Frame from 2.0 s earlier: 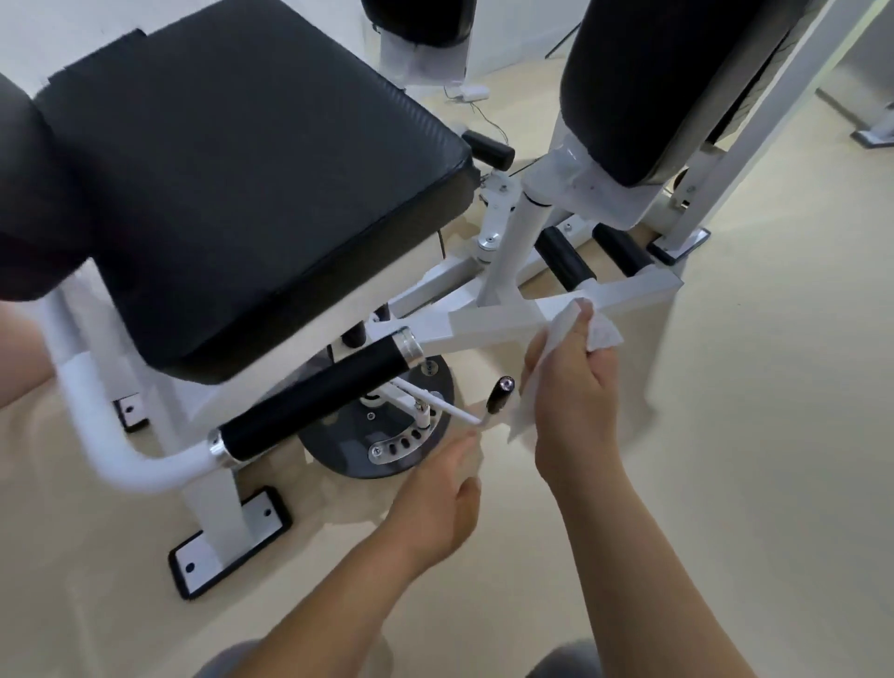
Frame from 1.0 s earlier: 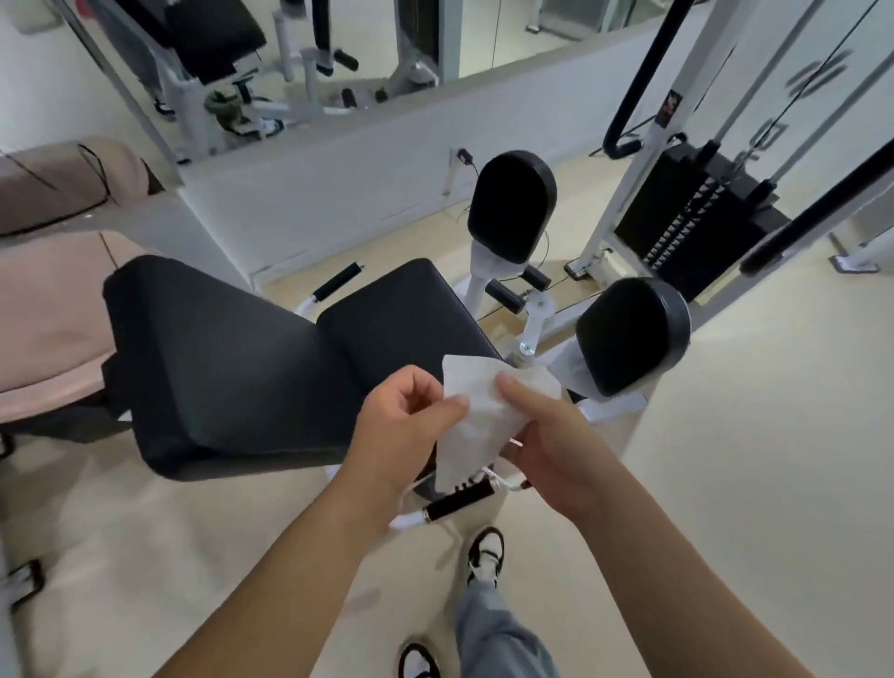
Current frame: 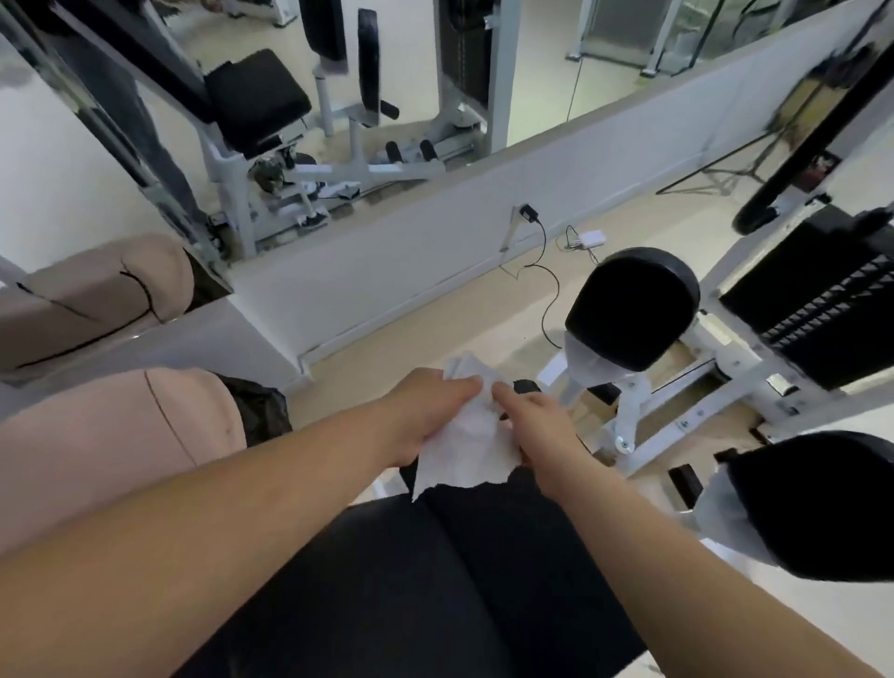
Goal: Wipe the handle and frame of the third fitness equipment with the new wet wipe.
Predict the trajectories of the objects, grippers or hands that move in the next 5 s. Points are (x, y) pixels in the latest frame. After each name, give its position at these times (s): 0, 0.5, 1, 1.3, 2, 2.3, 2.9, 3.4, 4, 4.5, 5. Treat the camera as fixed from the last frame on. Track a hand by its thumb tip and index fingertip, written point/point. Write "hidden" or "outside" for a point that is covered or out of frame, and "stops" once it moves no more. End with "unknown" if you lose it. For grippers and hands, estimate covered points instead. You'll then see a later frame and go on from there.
white wet wipe: (465, 436) (384, 376) (430, 390) (430, 385) (421, 392) (420, 424) (416, 394) (413, 394) (418, 386) (442, 377) (419, 386)
left hand: (481, 379)/(476, 393) (368, 351)/(374, 358) (428, 393)/(431, 381) (428, 379)/(430, 404) (423, 388)/(431, 394) (425, 382)/(431, 413) (419, 387)/(416, 410) (411, 392)/(416, 408) (419, 381)/(421, 404) (441, 382)/(444, 392) (420, 391)/(423, 409)
right hand: (494, 382)/(491, 409) (443, 376)/(449, 375) (443, 383)/(451, 393) (444, 383)/(453, 393) (444, 384)/(453, 394) (444, 383)/(453, 392) (443, 383)/(453, 392) (442, 384)/(453, 391) (443, 384)/(453, 392) (448, 393)/(452, 397) (449, 392)/(454, 393)

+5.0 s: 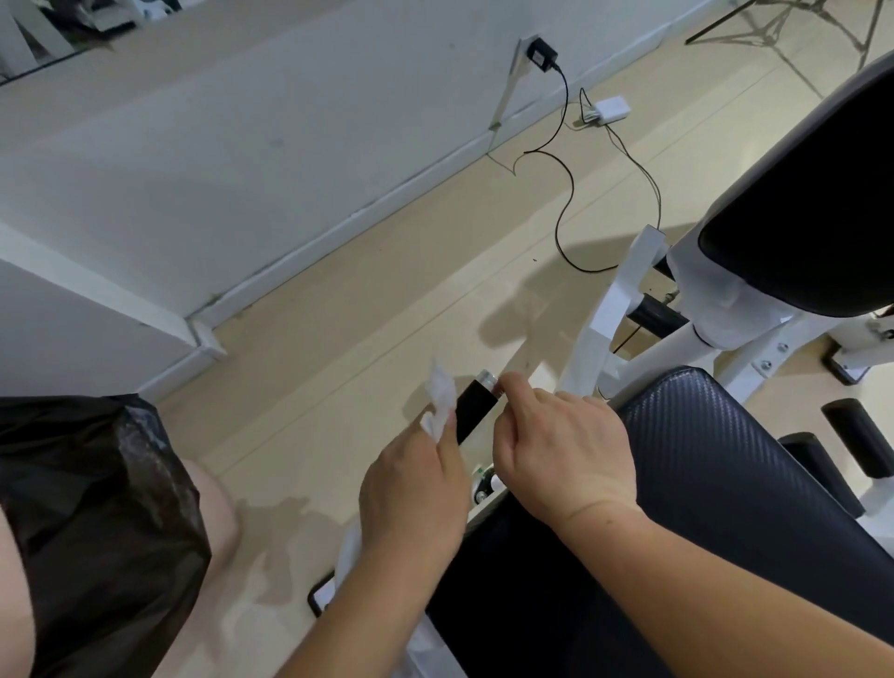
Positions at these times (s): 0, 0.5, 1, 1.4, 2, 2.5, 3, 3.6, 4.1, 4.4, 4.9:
white wet wipe: (439, 398) (471, 448) (386, 403) (418, 517) (421, 375) (482, 398) (471, 443) (458, 422) (434, 440) (344, 451) (496, 421)
left hand: (444, 414)/(452, 450) (489, 376)/(501, 394) (373, 368)/(356, 453) (410, 408)/(418, 471) (483, 422)/(485, 386) (485, 414)/(472, 385) (507, 435)/(487, 436) (443, 447)/(430, 437) (441, 446)/(424, 447) (358, 474)/(351, 486) (505, 331)/(519, 386)
right hand: (512, 409)/(510, 401) (508, 411)/(512, 407) (508, 409)/(506, 388) (505, 406)/(503, 386) (505, 409)/(511, 417) (521, 416)/(517, 394) (523, 420)/(522, 393) (521, 418)/(514, 394) (519, 418)/(513, 394) (520, 417)/(517, 396) (521, 414)/(526, 361)

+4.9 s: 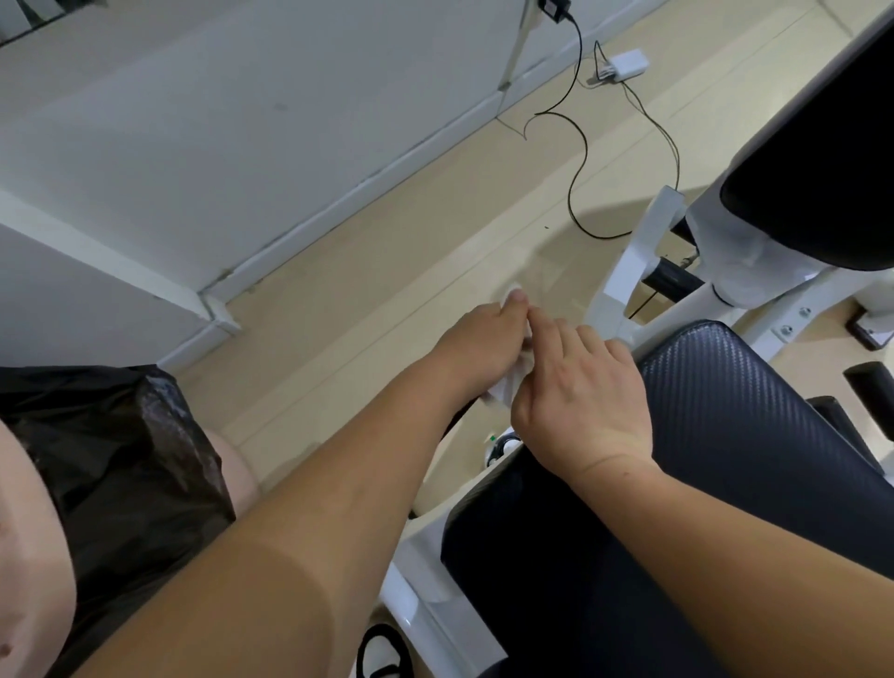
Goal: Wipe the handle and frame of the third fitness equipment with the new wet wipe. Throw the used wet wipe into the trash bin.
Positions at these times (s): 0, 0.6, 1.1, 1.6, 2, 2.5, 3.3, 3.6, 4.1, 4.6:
white wet wipe: (508, 380) (478, 298) (383, 422) (481, 363) (425, 564) hidden hidden hidden outside outside
left hand: (517, 290)/(532, 346) (481, 316)/(481, 334) (367, 431)/(377, 446) (446, 448)/(466, 405) (409, 558)/(408, 548) unknown
right hand: (534, 373)/(539, 320) (536, 376)/(537, 326) (534, 373)/(527, 345) (537, 373)/(529, 333) (553, 383)/(539, 324) unknown

